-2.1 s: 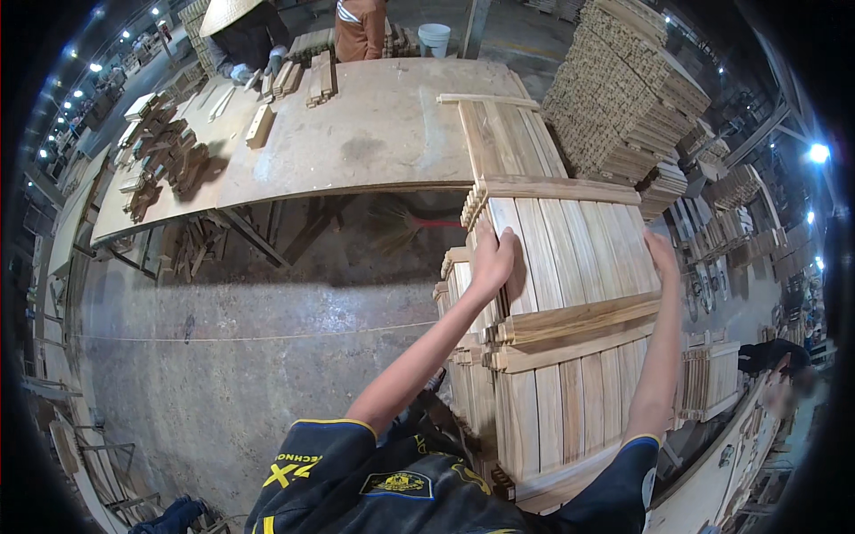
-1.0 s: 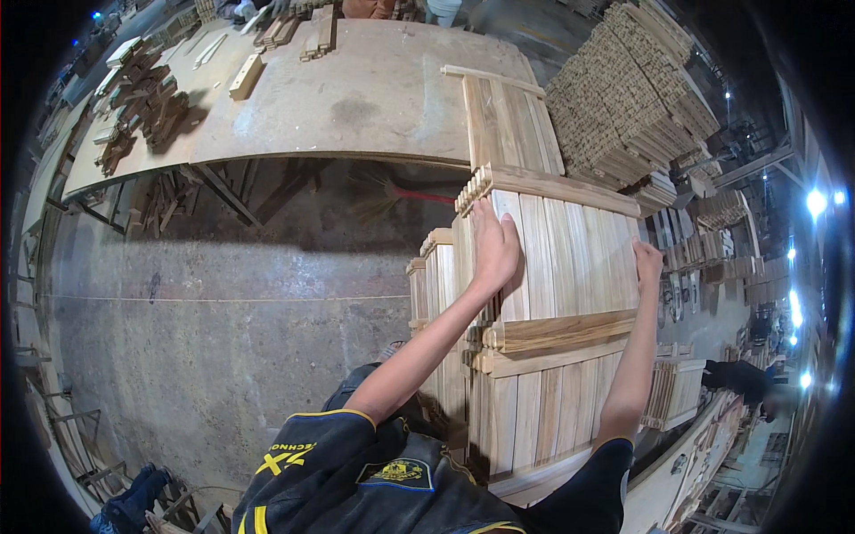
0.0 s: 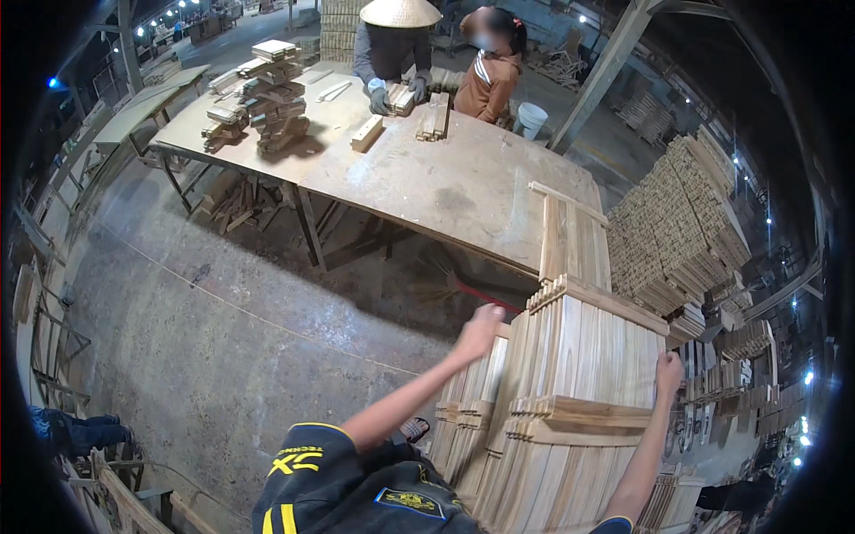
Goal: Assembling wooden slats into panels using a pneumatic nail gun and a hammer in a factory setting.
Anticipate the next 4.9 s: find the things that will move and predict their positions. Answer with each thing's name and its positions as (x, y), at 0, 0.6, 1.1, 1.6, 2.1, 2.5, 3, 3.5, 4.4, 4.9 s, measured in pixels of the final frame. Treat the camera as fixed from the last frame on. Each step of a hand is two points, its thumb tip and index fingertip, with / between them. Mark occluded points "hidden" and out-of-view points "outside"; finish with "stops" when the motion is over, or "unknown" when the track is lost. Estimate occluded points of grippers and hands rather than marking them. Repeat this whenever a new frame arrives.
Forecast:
pale slatted wooden panel: (604, 350) (590, 377) (590, 377) (590, 377) hidden hidden hidden hidden hidden hidden
left hand: (498, 314)/(494, 308) (296, 522)/(301, 520) outside outside outside outside outside outside outside outside
right hand: (664, 354)/(668, 358) (474, 281)/(467, 286) (317, 431)/(322, 433) (245, 453)/(254, 453) (184, 483)/(189, 476) (160, 469)/(166, 466) (229, 431)/(235, 426) (196, 441)/(204, 437) (179, 463)/(183, 458) (184, 516)/(188, 512)

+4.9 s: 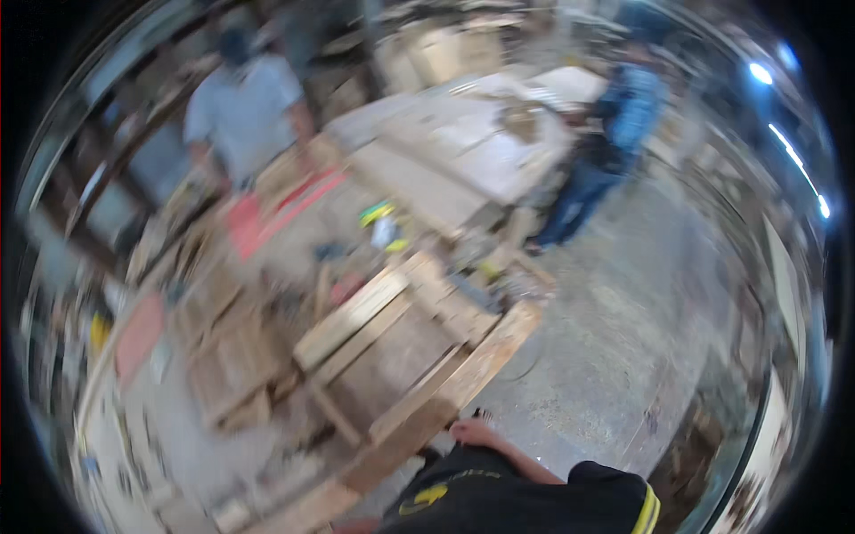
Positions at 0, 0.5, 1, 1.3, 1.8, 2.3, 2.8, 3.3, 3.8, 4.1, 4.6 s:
slatted wooden panel with brown rails: (234, 367) (234, 367) (230, 362) (226, 351) (354, 379) (390, 366) stops
steel toggle clamp: hidden (281, 435) (281, 435) (281, 435) (281, 435) (281, 435) (281, 435) (299, 450) (302, 428) (307, 436) (313, 434)
left hand: (381, 494)/(384, 491) (326, 443)/(327, 442) (291, 413)/(292, 411) (240, 432)/(235, 429) (299, 397)/(300, 397) (359, 402)/(350, 407) (355, 425)/(348, 423) (260, 471)/(268, 470) (293, 442)/(301, 455) (304, 446)/(305, 456) (304, 387)/(303, 392)
right hand: (456, 426)/(458, 428) (383, 370)/(384, 369) (266, 358)/(280, 357) (259, 347)/(263, 350) (426, 358)/(432, 348) (430, 390)/(426, 384) (426, 387)/(427, 379) (430, 383)/(431, 378) (427, 390)/(426, 382) (427, 386)/(428, 381) (401, 333)/(404, 329)

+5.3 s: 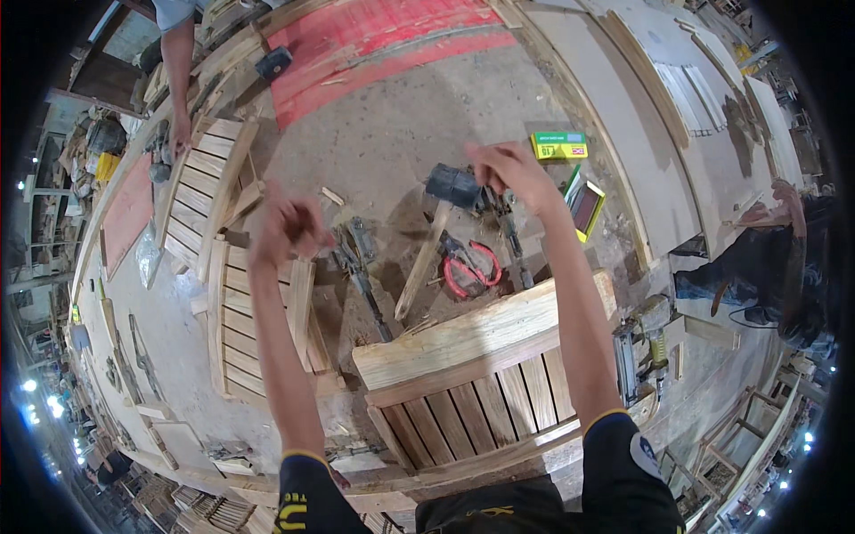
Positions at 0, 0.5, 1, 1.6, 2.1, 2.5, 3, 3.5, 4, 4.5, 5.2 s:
pneumatic nail gun: (641, 350) (641, 350) (641, 350) (619, 353) (584, 392) (579, 392) (542, 414) (465, 438) (420, 451) (446, 457) (456, 483)
steel toggle clamp: (345, 451) hidden hidden (339, 445) (341, 456) (340, 457) (338, 459) (332, 465) (326, 472) stops
red-handled toggle clamp: (501, 207) (469, 194) (489, 202) stops
left hand: (289, 178)/(323, 219) (301, 295)/(317, 307) (334, 339)/(336, 335) (347, 431)/(341, 433) (324, 438)/(332, 443) (321, 439)/(329, 440) (324, 437)/(330, 434) (326, 438)/(330, 434) (326, 442)/(327, 435) (327, 441)/(331, 437) (329, 436)/(334, 433)
right hand: (478, 150)/(495, 180) (516, 184)/(515, 210) (570, 263)/(578, 249) (636, 341)/(635, 333) (583, 364)/(583, 369) (575, 363)/(576, 367) (535, 384)/(539, 387) (462, 410)/(473, 409) (416, 421)/(431, 419) (451, 422)/(455, 424) (489, 483)/(472, 464)

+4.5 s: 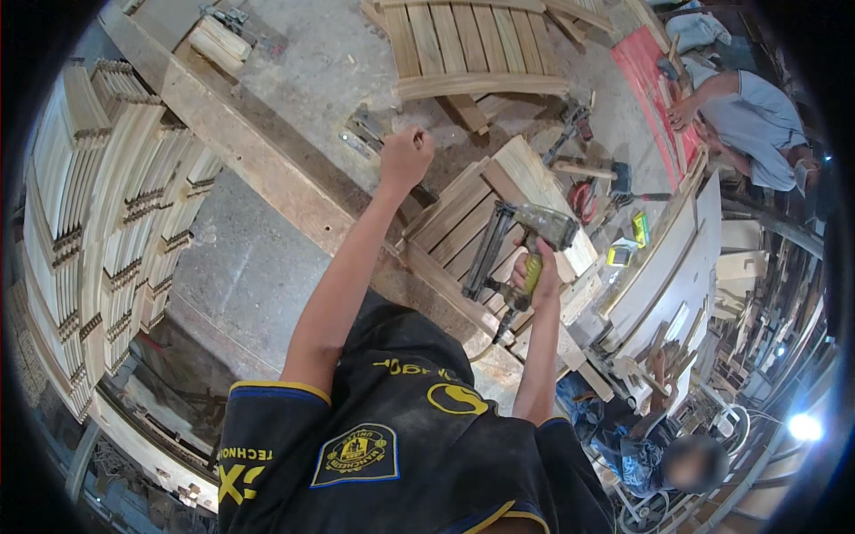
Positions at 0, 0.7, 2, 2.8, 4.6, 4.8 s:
pneumatic nail gun: (524, 251) (434, 288) (487, 344) (506, 357) (557, 353) (557, 353)
steel toggle clamp: (381, 144) (382, 140) (378, 146) (374, 144) (347, 112) (347, 112)
left hand: (425, 136)/(423, 138) (435, 137)/(428, 141) (412, 127)/(411, 129) (403, 126)/(399, 128) (416, 209)/(414, 190) (432, 223)/(429, 200)
right hand: (540, 238)/(518, 244) (442, 317)/(451, 287) (487, 366)/(501, 345) (500, 373)/(511, 359) (539, 271)/(544, 265) (506, 335)/(506, 332)

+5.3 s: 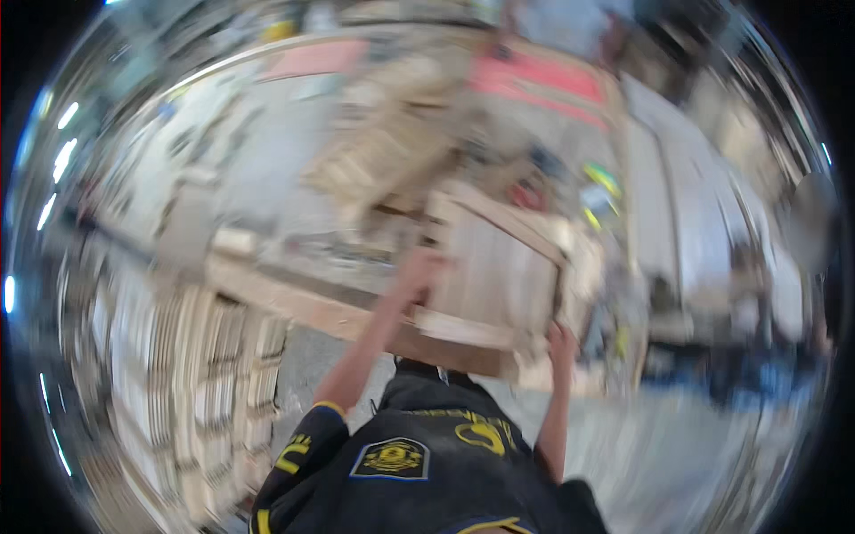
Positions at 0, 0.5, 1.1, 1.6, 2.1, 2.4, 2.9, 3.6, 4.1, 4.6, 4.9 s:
slatted wooden panel with brown rails: (494, 274) (410, 242) (185, 378) (136, 432) (140, 445) (142, 445) (141, 445) (143, 446) (144, 442) (146, 454) (146, 454)
left hand: (466, 268)/(463, 271) (293, 295)/(292, 299) (184, 440)/(185, 436) (156, 453)/(162, 459) (154, 455)/(176, 466) (154, 454)/(174, 465) (157, 456)/(174, 469) (155, 458)/(173, 472) (185, 485)/(188, 481) (242, 490)/(241, 487) (250, 469)/(256, 469)
right hand: (567, 338)/(565, 331) (489, 275)/(476, 259) (186, 290)/(189, 271) (109, 378)/(112, 371) (116, 408)/(118, 404) (120, 411)/(121, 405) (121, 412)/(121, 406) (121, 412)/(121, 406) (113, 416)/(112, 407) (83, 431)/(86, 439) (184, 487)/(192, 491)

